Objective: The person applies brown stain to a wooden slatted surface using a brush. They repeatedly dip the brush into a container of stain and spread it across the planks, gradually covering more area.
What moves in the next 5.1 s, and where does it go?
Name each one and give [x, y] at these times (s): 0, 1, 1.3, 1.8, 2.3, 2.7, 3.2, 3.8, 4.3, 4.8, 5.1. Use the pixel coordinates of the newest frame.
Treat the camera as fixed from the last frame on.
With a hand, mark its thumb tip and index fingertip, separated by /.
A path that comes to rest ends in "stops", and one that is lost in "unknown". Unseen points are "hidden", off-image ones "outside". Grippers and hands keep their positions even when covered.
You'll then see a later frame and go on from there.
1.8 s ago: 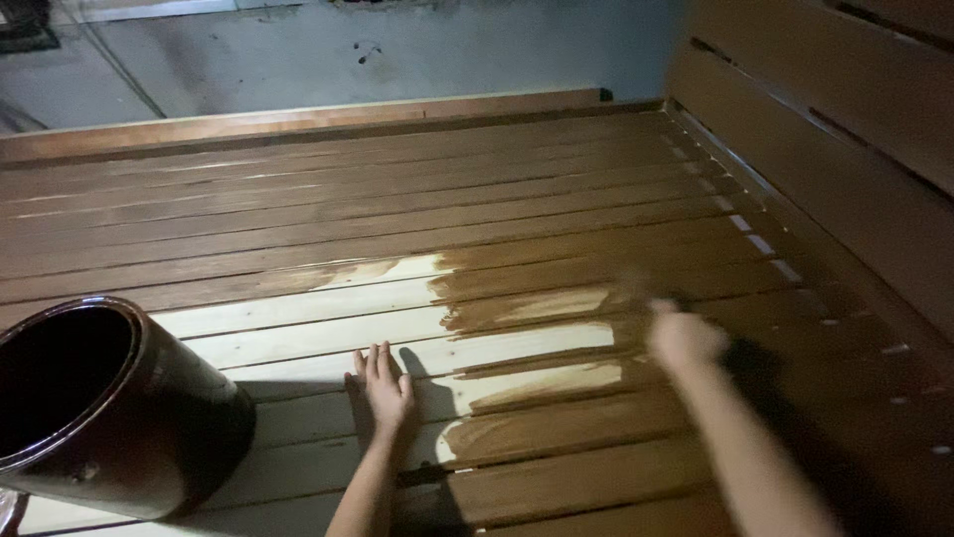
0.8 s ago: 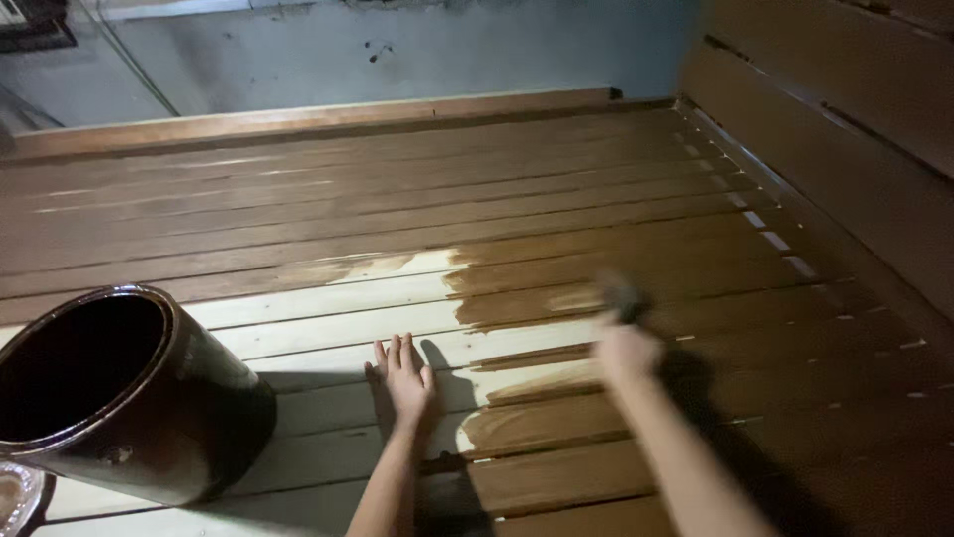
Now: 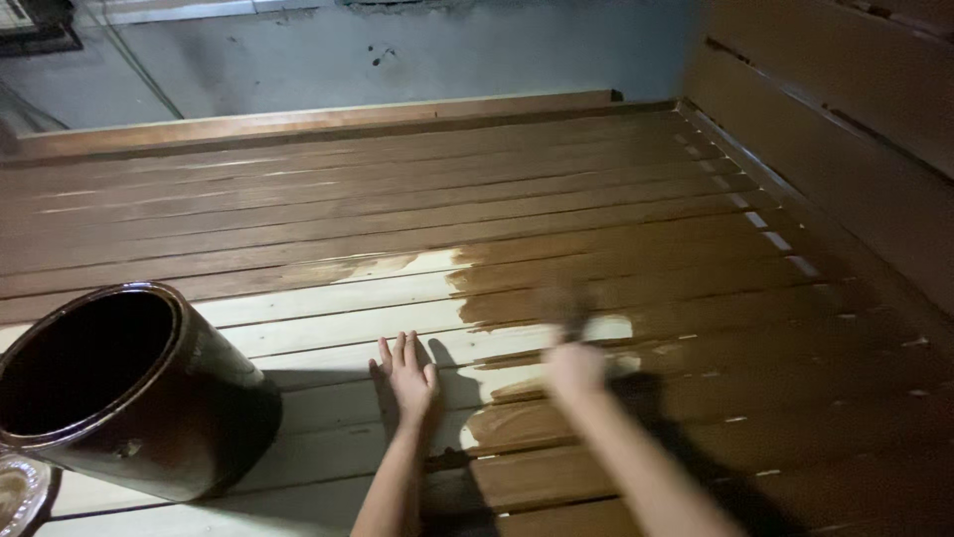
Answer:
paintbrush with yellow handle: [562, 313] [574, 305] [718, 291] [583, 327] [496, 357] [729, 332] [506, 376] [540, 379] [590, 369] [703, 350] [441, 408]
left hand: [430, 360]/[410, 323] [427, 364]/[408, 326] [431, 362]/[410, 323] [419, 357]/[395, 326] [426, 367]/[402, 335] [417, 379]/[390, 346] [422, 395]/[395, 360] [422, 416]/[394, 379] [438, 414]/[411, 377] [429, 423]/[404, 385] [411, 422]/[385, 384]
right hand: [555, 332]/[568, 372] [589, 322]/[595, 349] [701, 307]/[709, 340] [599, 354]/[610, 388] [508, 384]/[528, 399] [717, 350]/[726, 389] [534, 412]/[541, 414] [548, 419]/[565, 418] [613, 400]/[618, 393] [692, 376]/[700, 364] [461, 435]/[466, 429]

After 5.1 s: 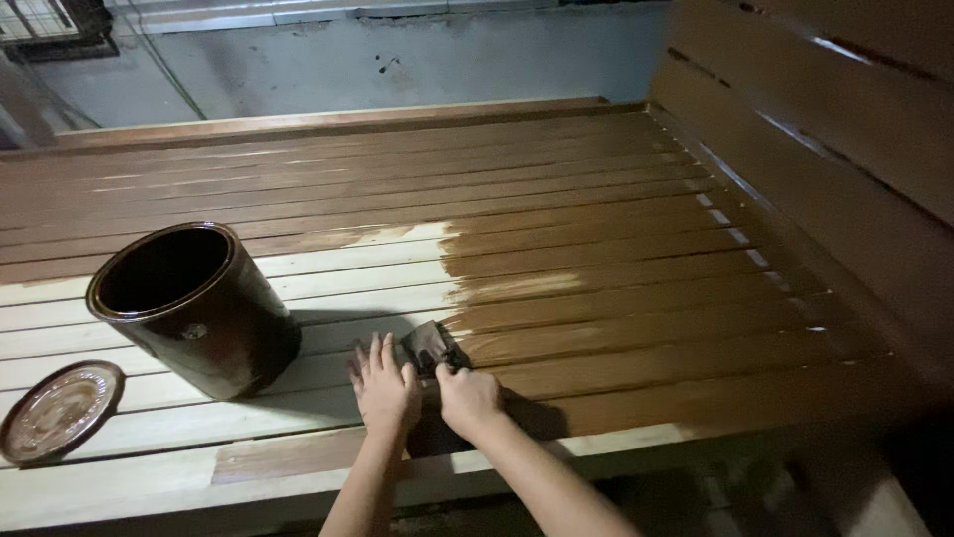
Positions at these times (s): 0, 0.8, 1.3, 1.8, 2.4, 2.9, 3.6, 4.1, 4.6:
paintbrush with yellow handle: [432, 355] [477, 341] [625, 291] [572, 292] [570, 295] [466, 309] [408, 363] [693, 309] [528, 330]
left hand: [407, 365]/[385, 334] [406, 363]/[385, 331] [402, 359]/[381, 327] [399, 355]/[379, 326] [410, 346]/[388, 315] [389, 349]/[371, 321] [386, 341]/[365, 308] [394, 349]/[375, 317] [377, 360]/[359, 328]
right hand: [449, 376]/[454, 375] [483, 368]/[489, 350] [618, 300]/[629, 305] [578, 313]/[590, 334] [586, 325]/[591, 320] [477, 333]/[477, 326] [409, 377]/[428, 377] [712, 327]/[728, 323] [503, 359]/[506, 342]

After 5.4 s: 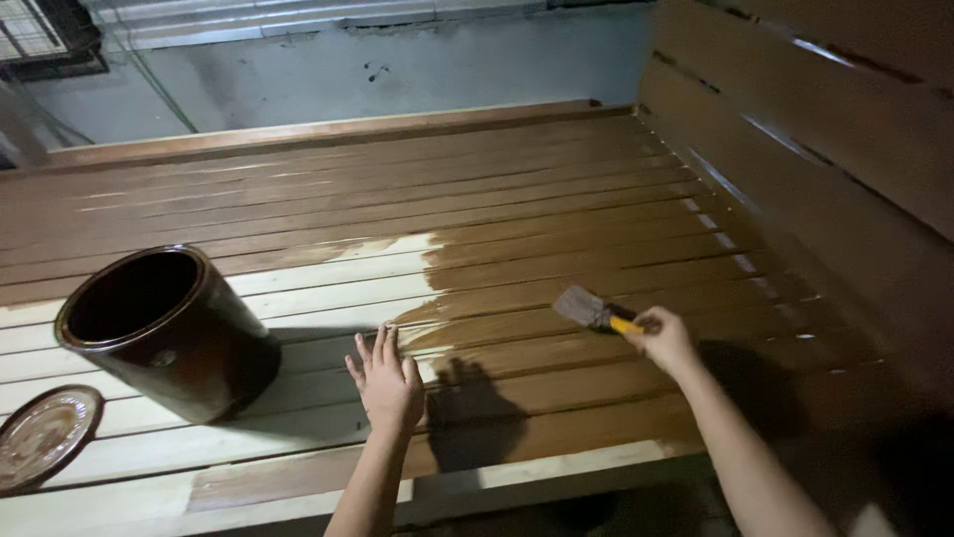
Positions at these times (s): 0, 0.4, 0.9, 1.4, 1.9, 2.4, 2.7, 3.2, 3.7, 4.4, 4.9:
paintbrush with yellow handle: [599, 315] [679, 317] [510, 344] [605, 338] [701, 299] [613, 300] [487, 326] [725, 284] [538, 301] [591, 287] [574, 276]
left hand: [406, 358]/[389, 327] [421, 356]/[405, 327] [398, 358]/[383, 329] [402, 366]/[387, 338] [431, 356]/[421, 329] [402, 362]/[389, 336] [397, 356]/[385, 331] [416, 352]/[405, 327] [387, 347]/[377, 323] [397, 341]/[389, 320] [380, 355]/[370, 333]
right hand: [623, 325]/[632, 316] [672, 346]/[683, 327] [522, 365]/[535, 382] [620, 373]/[627, 355] [702, 291]/[716, 289] [593, 304]/[613, 283] [492, 310]/[506, 308] [722, 269]/[740, 259] [534, 291]/[546, 281] [608, 265]/[613, 266] [559, 281]/[570, 279]

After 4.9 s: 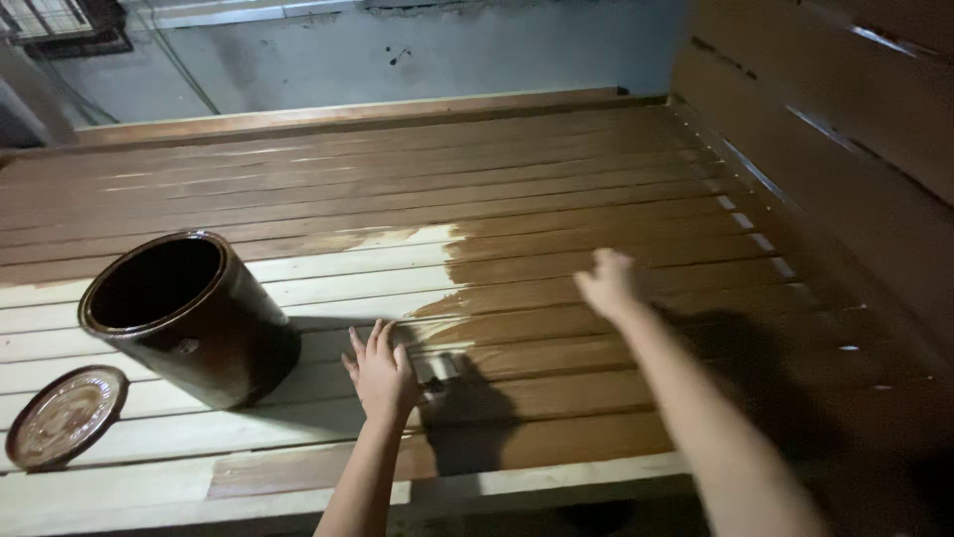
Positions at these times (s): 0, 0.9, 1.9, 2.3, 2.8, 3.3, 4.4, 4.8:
paintbrush with yellow handle: [599, 273] [738, 326] [526, 337] [442, 349] [743, 307] [447, 368] [523, 402] [549, 402]
left hand: [399, 347]/[389, 324] [434, 355]/[425, 331] [370, 373]/[362, 347] [353, 359]/[343, 335] [387, 366]/[381, 343] [362, 368]/[356, 344] [386, 364]/[380, 339] [400, 358]/[396, 333]
right hand: [583, 277]/[594, 276] [731, 315]/[756, 294] [523, 331]/[529, 330] [450, 322]/[451, 324] [728, 301]/[740, 304] [431, 367]/[453, 376] [509, 400]/[525, 394] [562, 374]/[573, 375]

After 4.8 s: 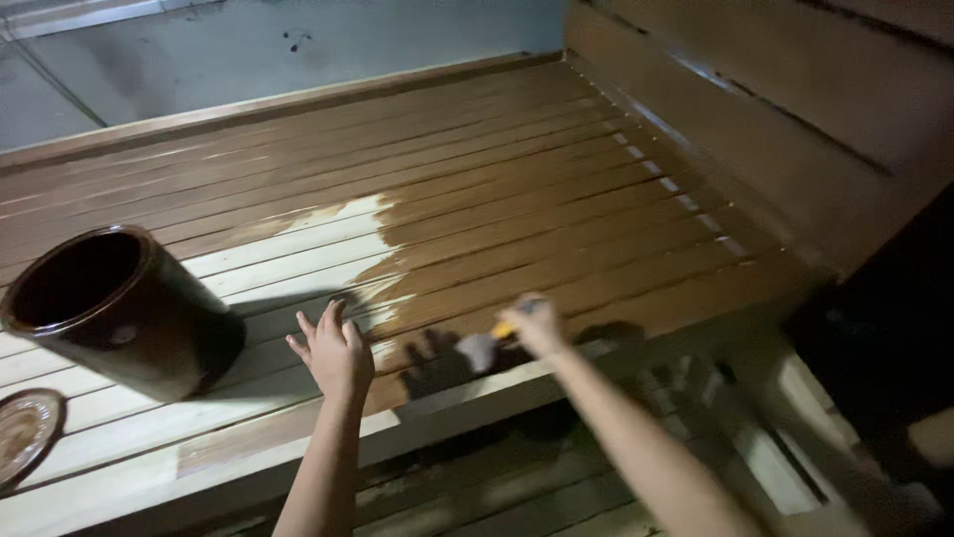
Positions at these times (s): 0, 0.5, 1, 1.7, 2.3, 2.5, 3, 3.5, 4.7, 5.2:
paintbrush with yellow handle: [493, 339] [767, 254] [714, 262] [509, 310] [450, 330] [432, 337] [390, 351] [347, 312] [134, 397] [400, 368]
left hand: [348, 325]/[341, 304] [418, 317]/[409, 298] [355, 341]/[342, 324] [314, 354]/[308, 333] [355, 343]/[342, 325] [312, 364]/[302, 345] [179, 427]/[180, 400] [188, 420]/[185, 394] [59, 443]/[66, 416] [130, 414]/[135, 390]
right hand: [501, 312]/[511, 311] [776, 224]/[798, 207] [701, 263]/[714, 246] [506, 287]/[510, 288] [649, 279]/[657, 275] [564, 302]/[571, 300] [374, 367]/[380, 349] [337, 313]/[360, 313] [117, 400]/[139, 399] [414, 333]/[452, 323]

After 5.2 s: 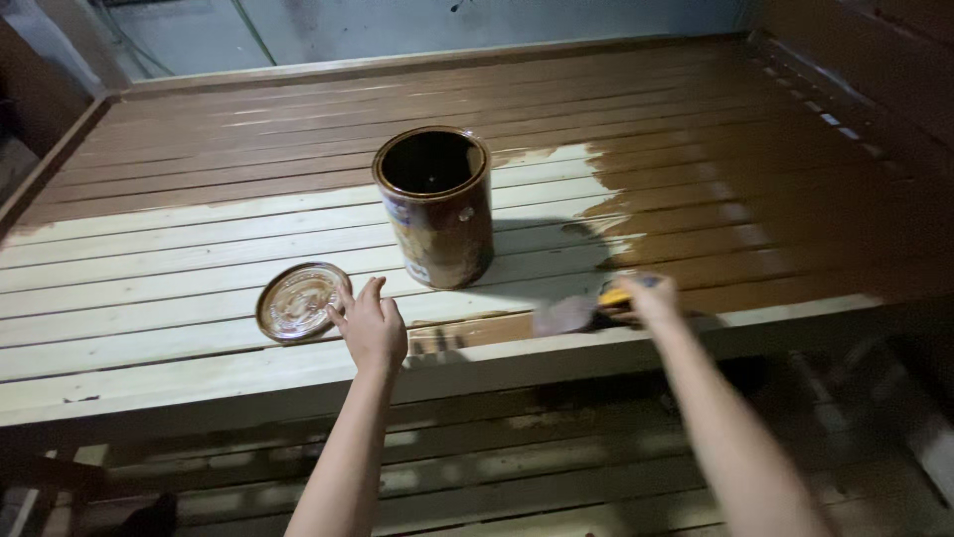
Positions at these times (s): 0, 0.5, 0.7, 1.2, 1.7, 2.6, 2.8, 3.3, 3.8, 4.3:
paintbrush with yellow handle: [590, 307] [636, 300] [650, 295] [599, 309] [423, 340] [486, 331] [407, 340] [618, 315] [555, 294] [643, 286]
left hand: [384, 299]/[380, 282] [421, 287]/[411, 270] [420, 286]/[411, 271] [400, 297]/[392, 282] [347, 311]/[337, 296] [379, 310]/[372, 294] [364, 304]/[354, 289] [428, 289]/[418, 274] [435, 297]/[429, 262] [447, 290]/[441, 252]
right hand: [617, 275]/[647, 273] [678, 278]/[681, 271] [683, 267]/[684, 269] [622, 308]/[625, 306] [441, 341]/[449, 332] [506, 335]/[513, 325] [417, 345]/[421, 334] [639, 316]/[645, 303] [577, 298]/[581, 293] [660, 284]/[673, 279]

